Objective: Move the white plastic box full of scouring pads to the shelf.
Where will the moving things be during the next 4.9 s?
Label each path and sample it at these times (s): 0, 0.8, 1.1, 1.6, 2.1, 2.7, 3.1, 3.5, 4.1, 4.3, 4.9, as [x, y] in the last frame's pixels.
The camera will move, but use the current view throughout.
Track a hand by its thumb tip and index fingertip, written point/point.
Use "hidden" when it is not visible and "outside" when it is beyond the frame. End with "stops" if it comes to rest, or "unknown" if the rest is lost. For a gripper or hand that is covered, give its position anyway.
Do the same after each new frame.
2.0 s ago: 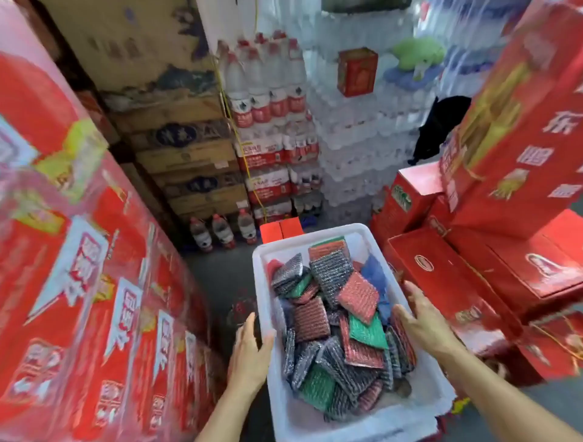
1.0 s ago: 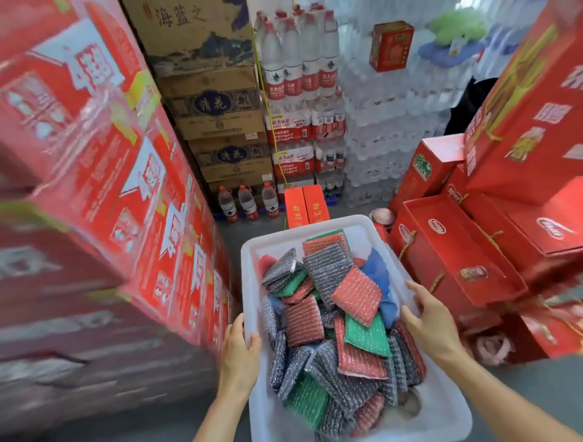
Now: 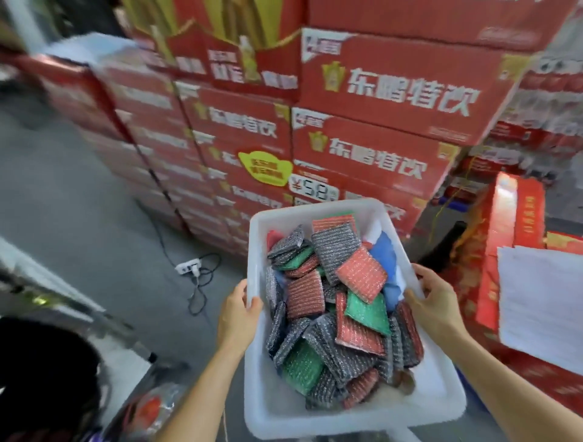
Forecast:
white plastic box: [344, 317] [175, 213] [122, 195] [39, 171] outside outside outside outside outside outside outside
red scouring pad: [305, 295] [132, 208] [74, 191] outside outside outside outside outside outside outside outside
red scouring pad: [362, 274] [156, 166] [93, 148] outside outside outside outside outside outside outside outside
green scouring pad: [368, 313] [176, 187] [118, 168] [22, 142] outside outside outside outside outside outside outside
left hand: [255, 298]/[249, 281] [87, 227]/[77, 223] [27, 206]/[17, 206] outside outside outside outside outside outside outside outside
right hand: [407, 292]/[408, 268] [192, 162]/[186, 151] [131, 144]/[126, 136] [37, 122]/[31, 115] outside outside outside outside outside outside outside

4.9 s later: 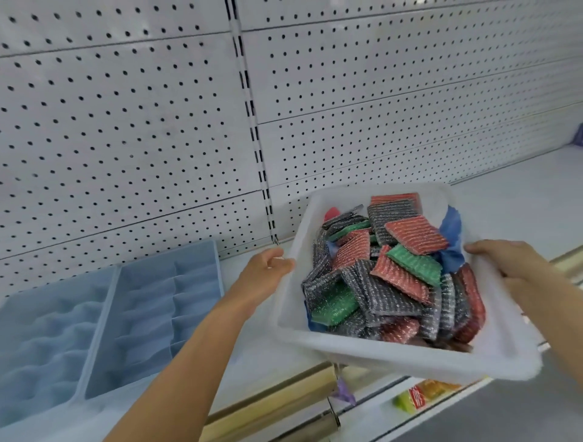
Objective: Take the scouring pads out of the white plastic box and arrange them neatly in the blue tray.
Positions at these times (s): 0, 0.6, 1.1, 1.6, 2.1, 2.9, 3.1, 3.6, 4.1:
white plastic box: [398, 281] [360, 254] [363, 258] stops
red scouring pad: [353, 250] [314, 250] [309, 249] [230, 221] [150, 261] [147, 265] [141, 266] [143, 258] [143, 258]
red scouring pad: [415, 234] [377, 243] [366, 245] [361, 204] [199, 230] [144, 268] [142, 274] [142, 264] [142, 264]
green scouring pad: [415, 264] [346, 255] [339, 255] [339, 255] [339, 255] [339, 255] [339, 255] [339, 255] [332, 258]
left hand: [294, 257]/[284, 247] [283, 281]/[268, 259] [313, 244]/[305, 226] [213, 225]/[209, 215] [130, 258]/[137, 250] [119, 268]/[134, 263] [107, 266]/[129, 258] [122, 261]/[133, 248] [292, 242]/[279, 221]
right hand: [462, 247]/[470, 250] [385, 278]/[387, 282] [366, 247]/[383, 215] [360, 203]/[375, 198] [212, 239]/[203, 224] [159, 262]/[157, 259] [162, 271]/[156, 268] [166, 268]/[160, 254] [320, 250]/[342, 231]

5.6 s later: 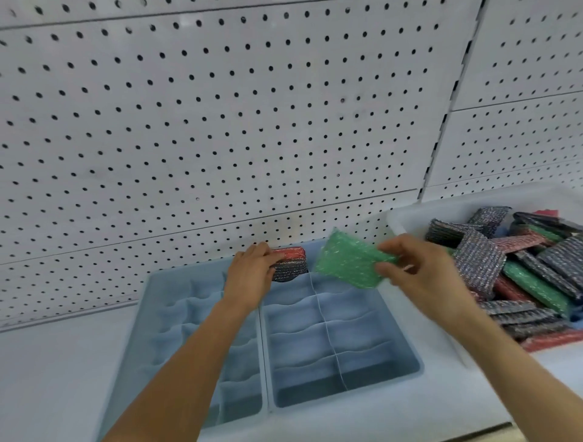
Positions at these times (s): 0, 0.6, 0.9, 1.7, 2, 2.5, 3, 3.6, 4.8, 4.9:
green scouring pad: [352, 260] [284, 283] [288, 276] stops
gray scouring pad: [479, 261] [479, 261] [479, 261] [490, 253] [464, 226] [294, 270] [291, 280] [285, 292] [280, 283] [282, 285]
gray scouring pad: [545, 271] [545, 271] [545, 271] [552, 253] [540, 216] [454, 215] [387, 243] [309, 267] [281, 296] [284, 296]
left hand: [271, 267]/[282, 254] [263, 275]/[271, 269] [278, 266]/[284, 256] [485, 256]/[473, 229] [454, 230]/[454, 212] [287, 271]/[300, 250] [284, 278]/[292, 259] [283, 282]/[285, 266] [263, 287]/[271, 275] [264, 285]/[273, 275]
right hand: [375, 267]/[377, 255] [303, 278]/[298, 271] [339, 269]/[330, 252] [551, 259]/[557, 259] [554, 221]/[545, 214] [476, 206]/[474, 200] [408, 242]/[408, 227] [331, 273]/[323, 260] [300, 298]/[292, 283] [310, 301]/[295, 278]

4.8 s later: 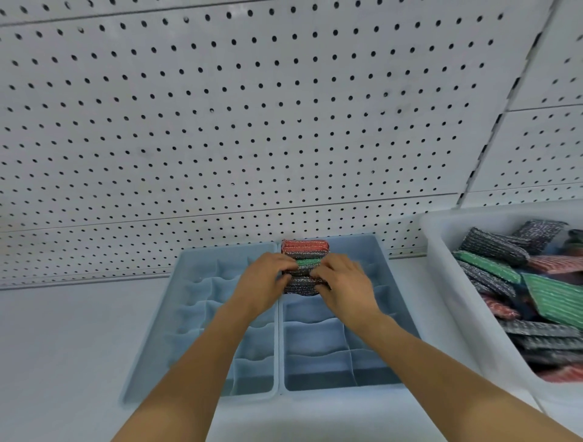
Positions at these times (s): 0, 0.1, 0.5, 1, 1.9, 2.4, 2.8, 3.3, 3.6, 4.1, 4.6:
gray scouring pad: [303, 285] [305, 286] [309, 282] [313, 278] stops
green scouring pad: [487, 267] [487, 267] [487, 267] [500, 271] [347, 267] [317, 296] [309, 286] [303, 286] [310, 286] stops
green scouring pad: [556, 299] [556, 299] [556, 299] [548, 292] [474, 244] [393, 270] [312, 300] [302, 308] [305, 301] stops
gray scouring pad: [487, 281] [487, 281] [487, 281] [487, 281] [487, 281] [487, 281] [487, 281] [487, 281] [487, 281] [504, 281] [458, 227]
red scouring pad: hidden hidden hidden hidden [573, 313] [573, 313] [573, 313] [573, 313] [573, 313] [560, 296] [562, 234]
left hand: [287, 275]/[296, 264] [288, 273]/[297, 265] [356, 271]/[360, 257] [494, 278]/[485, 255] [334, 263]/[344, 243] [307, 287]/[316, 276] [296, 284]/[305, 277] [292, 282]/[304, 275] [376, 264]/[384, 252] [483, 280]/[482, 265] [436, 227]/[442, 218]
right hand: [321, 291]/[315, 275] [331, 295]/[319, 270] [402, 270]/[388, 253] [559, 321]/[555, 276] [484, 251]/[485, 240] [407, 281]/[413, 268] [334, 302]/[322, 286] [317, 317]/[315, 304] [424, 274]/[418, 265] [523, 301]/[564, 298] [581, 229]/outside

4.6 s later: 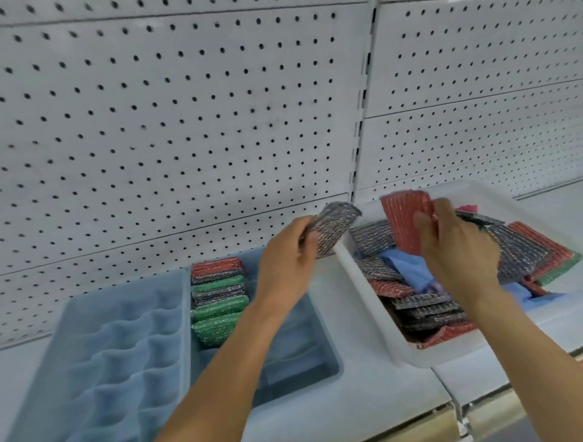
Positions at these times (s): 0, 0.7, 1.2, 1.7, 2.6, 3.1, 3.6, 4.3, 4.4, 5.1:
gray scouring pad: [331, 228] [138, 299] [142, 304] [216, 335] [214, 344] stops
red scouring pad: [407, 221] [204, 331] [212, 338] [215, 336] [220, 331] stops
gray scouring pad: [378, 269] [378, 269] [378, 269] [378, 269] [378, 269] [383, 264] [317, 225] [228, 349] [231, 351] [224, 344]
red scouring pad: [390, 289] [390, 289] [390, 289] [390, 289] [390, 289] [381, 286] [380, 251] [276, 259] [268, 269] [210, 373]
left hand: [315, 230]/[321, 220] [113, 313]/[121, 297] [118, 316]/[127, 299] [204, 328]/[212, 313] [361, 267]/[363, 260] [368, 263]/[369, 258] [307, 231]/[313, 223] [215, 351]/[219, 336] [218, 347]/[224, 331] [200, 352]/[208, 342]
right hand: [422, 213]/[436, 217] [226, 324]/[220, 309] [233, 333]/[232, 324] [233, 308]/[233, 311] [392, 255]/[389, 256] [382, 305]/[391, 284] [391, 249]/[400, 263] [294, 262]/[292, 256] [286, 271]/[281, 262] [236, 367]/[233, 358]

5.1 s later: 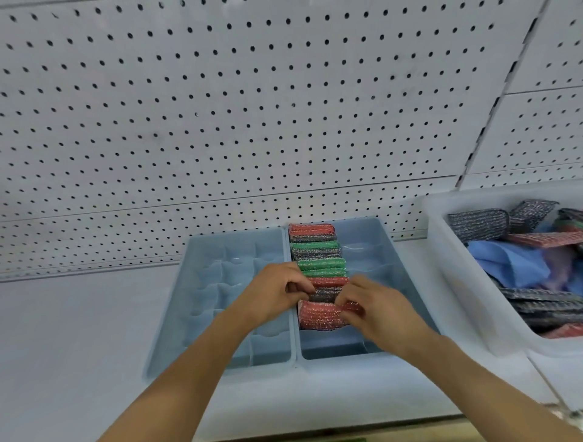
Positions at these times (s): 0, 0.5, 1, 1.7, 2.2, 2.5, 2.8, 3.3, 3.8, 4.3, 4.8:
gray scouring pad: [539, 295] [539, 295] [539, 295] [542, 287] [531, 214] [415, 204] [303, 223] [269, 254] [334, 324] [329, 340] [355, 344]
gray scouring pad: [547, 308] [547, 308] [547, 308] [553, 305] [569, 265] [511, 240] [369, 289] [316, 335] [323, 329] [330, 322] hidden
left hand: [305, 299]/[313, 292] [316, 311]/[318, 294] [389, 284]/[391, 267] [527, 286]/[534, 276] [498, 214]/[502, 204] [384, 203]/[387, 190] [277, 225]/[277, 216] [247, 257]/[247, 247] [314, 308]/[309, 273] [312, 330]/[320, 326] [423, 289]/[425, 281]
right hand: [341, 317]/[340, 308] [342, 311]/[337, 298] [407, 289]/[398, 274] outside/[565, 301] [580, 255]/[581, 249] [530, 218]/[532, 202] [370, 284]/[373, 259] [315, 330]/[318, 318] [352, 316]/[346, 312] [344, 335]/[355, 328] [480, 270]/[481, 272]

